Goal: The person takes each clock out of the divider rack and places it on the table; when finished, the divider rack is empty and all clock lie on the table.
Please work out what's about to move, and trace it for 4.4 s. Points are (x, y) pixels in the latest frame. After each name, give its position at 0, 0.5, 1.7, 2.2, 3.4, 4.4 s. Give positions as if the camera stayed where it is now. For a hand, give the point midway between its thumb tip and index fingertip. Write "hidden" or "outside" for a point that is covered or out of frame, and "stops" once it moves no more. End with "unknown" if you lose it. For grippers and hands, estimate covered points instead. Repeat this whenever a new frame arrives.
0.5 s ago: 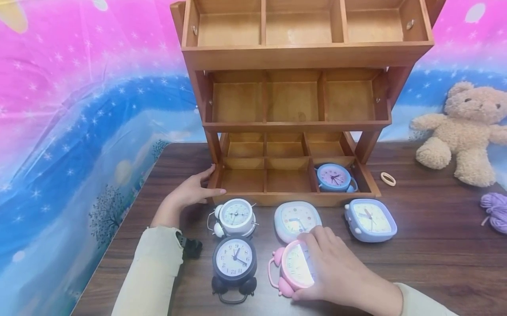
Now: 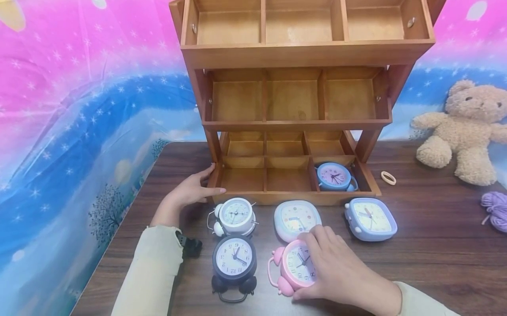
round blue alarm clock: (334, 177) (334, 177) (332, 176) (334, 169) (361, 213) (378, 258)
right hand: (288, 264) (290, 227) (322, 173) (323, 165) (349, 208) (365, 254)

